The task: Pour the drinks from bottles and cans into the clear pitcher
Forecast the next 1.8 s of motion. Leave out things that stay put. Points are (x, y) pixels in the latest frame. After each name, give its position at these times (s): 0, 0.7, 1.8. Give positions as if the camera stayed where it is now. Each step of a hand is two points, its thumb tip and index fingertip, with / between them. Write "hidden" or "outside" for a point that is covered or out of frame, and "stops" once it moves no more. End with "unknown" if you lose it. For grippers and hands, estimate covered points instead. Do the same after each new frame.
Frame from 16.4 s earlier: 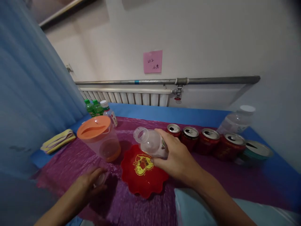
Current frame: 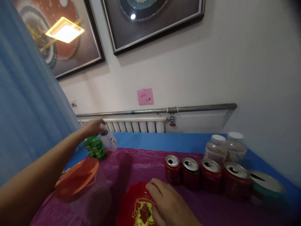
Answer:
clear bottle with green and white label: (109, 140) (136, 202) (148, 190)
white cap of the green-label bottle: (103, 127) (104, 225) outside
left hand: (105, 128)/(105, 127) (116, 224)/(113, 192) (81, 191)/(88, 187)
right hand: (159, 206)/(145, 192) (156, 211)/(145, 182) (156, 206)/(150, 176)

